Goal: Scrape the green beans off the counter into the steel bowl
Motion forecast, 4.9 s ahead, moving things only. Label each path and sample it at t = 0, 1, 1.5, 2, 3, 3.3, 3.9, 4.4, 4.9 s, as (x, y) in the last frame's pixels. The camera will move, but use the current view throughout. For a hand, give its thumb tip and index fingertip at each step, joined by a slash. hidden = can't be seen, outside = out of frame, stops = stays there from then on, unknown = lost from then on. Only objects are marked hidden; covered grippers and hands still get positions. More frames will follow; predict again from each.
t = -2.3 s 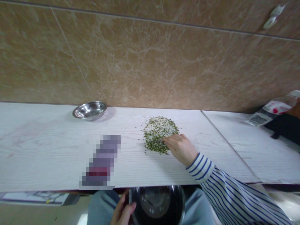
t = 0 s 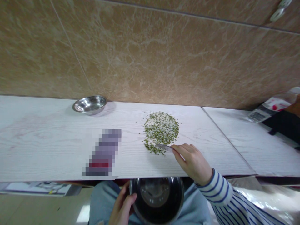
thin translucent scraper: (165, 148) (175, 149) (178, 151) (177, 156) (175, 157) (173, 156) (171, 157) (168, 157) (169, 158)
small batch of green beans: (159, 152) (159, 152) (159, 152) (165, 155) (165, 157) (165, 157) (164, 158) stops
right hand: (174, 150)/(169, 149) (183, 154)/(179, 152) (187, 157)/(183, 154) (188, 162)/(183, 159) (185, 162)/(180, 160) (185, 162)/(180, 159) (182, 161)/(177, 159) (179, 161)/(175, 159) (180, 163)/(175, 160)

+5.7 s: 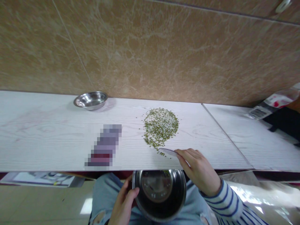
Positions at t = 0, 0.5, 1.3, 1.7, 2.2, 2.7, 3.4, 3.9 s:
large steel bowl: (159, 194) (159, 194) (158, 194) (159, 194) (159, 195) (157, 198) (164, 199) (163, 201)
thin translucent scraper: (168, 152) (166, 152) (164, 153) (163, 154) (159, 153) (157, 159) (163, 171) (170, 162)
small batch of green beans: (162, 154) (162, 154) (161, 157) (161, 158) (159, 163) (161, 167) (167, 175) (164, 175)
left hand: (135, 185)/(135, 175) (135, 184)/(135, 174) (134, 184)/(134, 175) (135, 184)/(135, 174) (135, 185)/(135, 174) (132, 188)/(133, 177) (138, 188)/(139, 178) (137, 192)/(138, 181)
right hand: (178, 156)/(174, 153) (177, 156)/(172, 153) (175, 156)/(170, 154) (174, 158)/(169, 156) (169, 157)/(164, 155) (167, 155)/(162, 156) (177, 166)/(171, 168) (182, 169)/(177, 166)

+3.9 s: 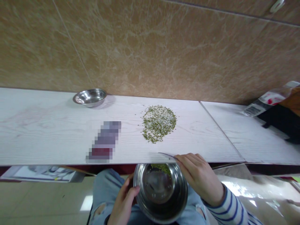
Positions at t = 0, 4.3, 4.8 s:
large steel bowl: (161, 192) (147, 184) (146, 185)
thin translucent scraper: (167, 156) (144, 129) (143, 133)
small batch of green beans: (162, 168) (154, 168) (153, 167)
left hand: (136, 184)/(137, 174) (121, 176)/(124, 170) (122, 176)/(124, 171)
right hand: (179, 162)/(174, 159) (152, 133)/(149, 131) (152, 135)/(149, 134)

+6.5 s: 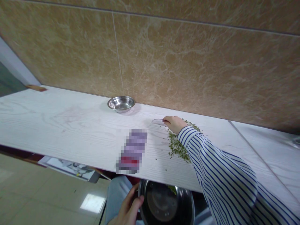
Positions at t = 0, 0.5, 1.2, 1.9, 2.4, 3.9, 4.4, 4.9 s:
large steel bowl: (166, 203) (168, 205) (170, 207) (170, 209) (170, 210) (167, 212) stops
thin translucent scraper: (158, 121) (157, 125) (155, 131) (155, 138) (155, 148) (166, 156) (177, 153) (182, 154)
small batch of green beans: (171, 152) (171, 152) (171, 152) (171, 152) (168, 154) (168, 165) stops
left hand: (138, 193)/(139, 185) (141, 194)/(143, 184) (144, 193)/(146, 185) (143, 194)/(144, 186) (144, 195)/(143, 186) (140, 193)/(139, 184) (138, 192)/(138, 182) unknown
right hand: (166, 122)/(162, 122) (164, 126)/(161, 125) (163, 131)/(160, 131) (163, 139)/(160, 139) (165, 146)/(160, 147) (178, 156)/(172, 156) (188, 155)/(183, 153) (193, 157)/(189, 155)

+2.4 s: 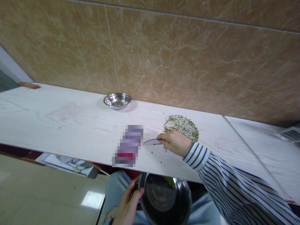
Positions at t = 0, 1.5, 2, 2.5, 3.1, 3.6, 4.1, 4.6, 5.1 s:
thin translucent scraper: (151, 142) (161, 150) (172, 146) (177, 147) (176, 150) (175, 152) (168, 148) (163, 155) (162, 162)
small batch of green beans: (163, 148) (163, 157) (164, 157) (164, 157) (164, 157) (164, 157) (164, 157) (162, 159) (163, 165)
right hand: (160, 140)/(156, 142) (172, 149)/(167, 149) (182, 148)/(177, 146) (187, 150)/(183, 148) (188, 153)/(183, 151) (186, 156)/(182, 155) (178, 152)/(173, 150) (174, 158)/(170, 157) (174, 163)/(169, 164)

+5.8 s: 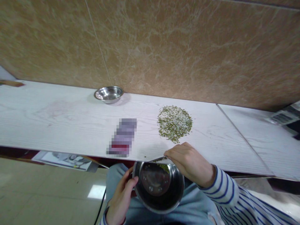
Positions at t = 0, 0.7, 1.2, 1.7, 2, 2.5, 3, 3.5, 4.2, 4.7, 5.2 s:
large steel bowl: (158, 186) (160, 188) (156, 194) (152, 191) (150, 190) (149, 190) (147, 193) (155, 191) (160, 187) stops
thin translucent scraper: (157, 159) (163, 153) (161, 161) (158, 148) (152, 154) (151, 152) (154, 162) (177, 149) (183, 147) (186, 140) (177, 140)
small batch of green beans: (164, 168) (165, 169) (161, 172) (156, 169) (154, 168) (152, 168) (151, 170) (160, 170) (165, 167) stops
small batch of green beans: (159, 161) (162, 159) (157, 168) (152, 166) (149, 166) (148, 166) (147, 168) (155, 167) (160, 165) (164, 166) (163, 166)
left hand: (133, 174)/(133, 167) (134, 177)/(133, 169) (128, 182)/(130, 175) (126, 181)/(128, 173) (124, 181)/(125, 173) (122, 181)/(123, 174) (121, 184)/(122, 177) (128, 181)/(129, 175) (137, 176)/(136, 170) stops
right hand: (169, 157)/(164, 158) (174, 157)/(169, 155) (173, 167)/(168, 165) (168, 152)/(164, 150) (164, 156)/(158, 154) (162, 153)/(157, 151) (167, 163)/(161, 161) (191, 155)/(185, 152) (194, 150)/(188, 148) (195, 143)/(190, 140) (187, 142)/(181, 140)

